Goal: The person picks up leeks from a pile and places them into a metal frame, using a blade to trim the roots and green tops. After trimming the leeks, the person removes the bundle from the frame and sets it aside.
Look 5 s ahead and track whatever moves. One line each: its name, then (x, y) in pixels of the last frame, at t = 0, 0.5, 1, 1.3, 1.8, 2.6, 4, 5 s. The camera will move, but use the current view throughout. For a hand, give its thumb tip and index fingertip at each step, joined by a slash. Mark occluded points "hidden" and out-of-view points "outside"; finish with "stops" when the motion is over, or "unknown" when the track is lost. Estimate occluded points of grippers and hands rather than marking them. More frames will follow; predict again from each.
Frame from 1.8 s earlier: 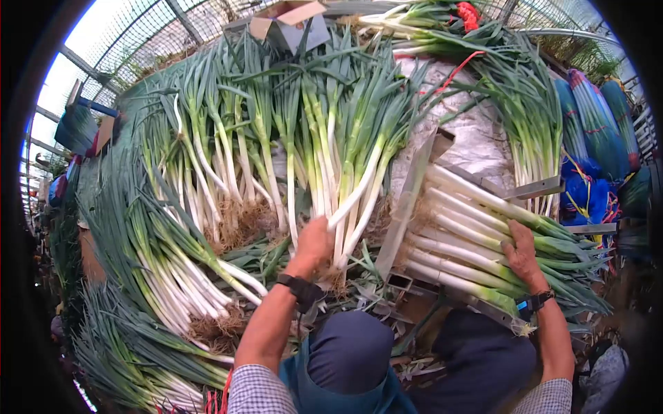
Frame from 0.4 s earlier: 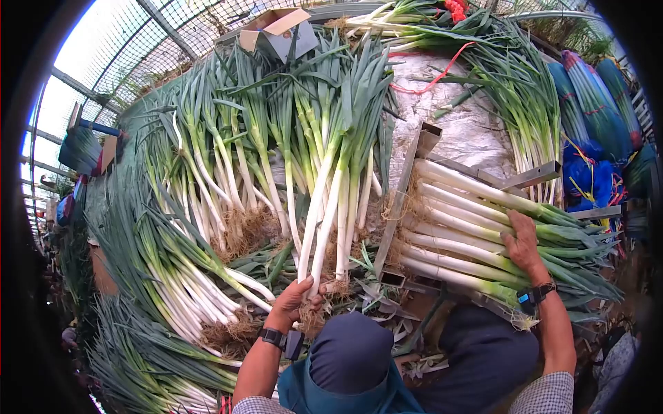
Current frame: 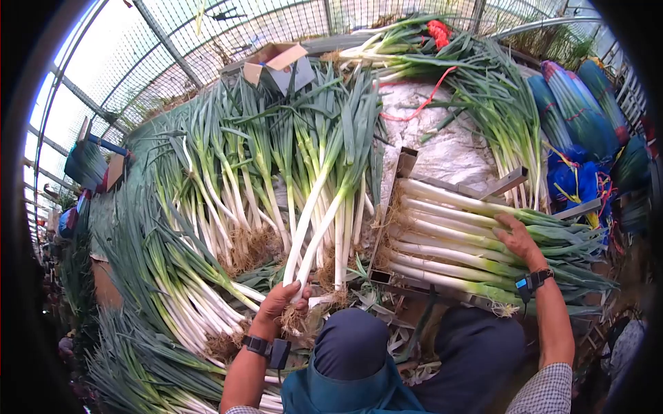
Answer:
pair of long white-stalked leeks: (330, 183) (239, 261) (258, 307) (261, 303) (260, 327) (337, 372) (258, 391) (565, 251)
long green leek leaf: hidden hidden (311, 264) (318, 262) (334, 257) hidden hidden hidden
left hand: (298, 283)/(311, 279) (204, 355)/(221, 342) outside outside outside outside/(230, 404) outside (496, 260)/(486, 251)
right hand: (497, 232)/(499, 217) (358, 263)/(351, 246) (335, 238)/(321, 234) (334, 258)/(328, 253) (355, 250)/(352, 248) unknown

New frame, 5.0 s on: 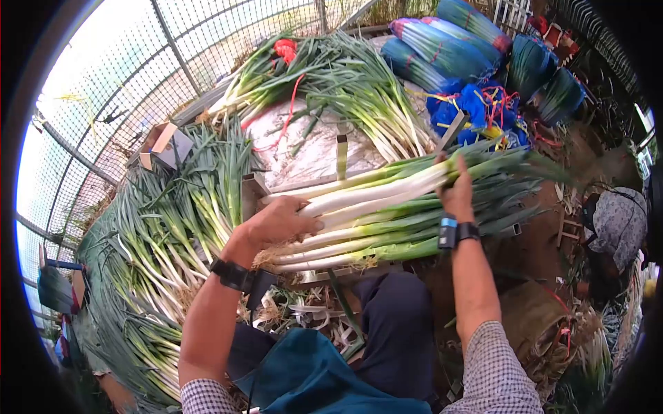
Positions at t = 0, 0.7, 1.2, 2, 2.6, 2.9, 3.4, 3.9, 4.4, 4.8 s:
pair of long white-stalked leeks: (430, 179) (385, 177) (384, 163) (357, 177) (347, 185) (344, 179) (350, 170) (361, 162) stops
left hand: (318, 226)/(316, 222) (293, 206)/(291, 205) (300, 221)/(299, 210) (325, 217)/(325, 207) (326, 219)/(324, 207) (300, 191)/(300, 192) (300, 190)/(292, 184) (302, 196)/(293, 189) (307, 182)/(305, 185) (306, 181)/(304, 185)
right hand: (460, 155)/(446, 154) (396, 194)/(388, 169) (391, 176)/(385, 151) (365, 191)/(357, 173) (352, 198)/(348, 185) (354, 198)/(351, 187) (351, 193)/(351, 184) (353, 177)/(357, 176) (393, 163)/(393, 162) (414, 168)/(420, 159)

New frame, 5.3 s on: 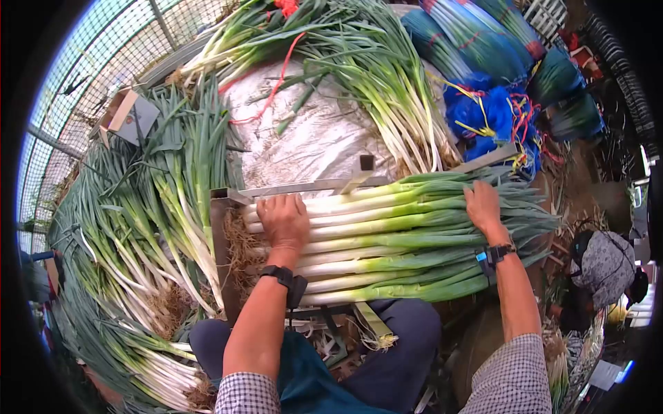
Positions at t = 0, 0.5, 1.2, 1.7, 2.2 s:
left hand: (299, 197)/(295, 203) (299, 197)/(289, 190) (290, 187)/(284, 193) (306, 203)/(292, 191) (312, 215)/(294, 197)
right hand: (467, 190)/(474, 187) (367, 192)/(371, 187) (365, 198)/(374, 193) (354, 210)/(362, 192) (365, 241)/(366, 210)

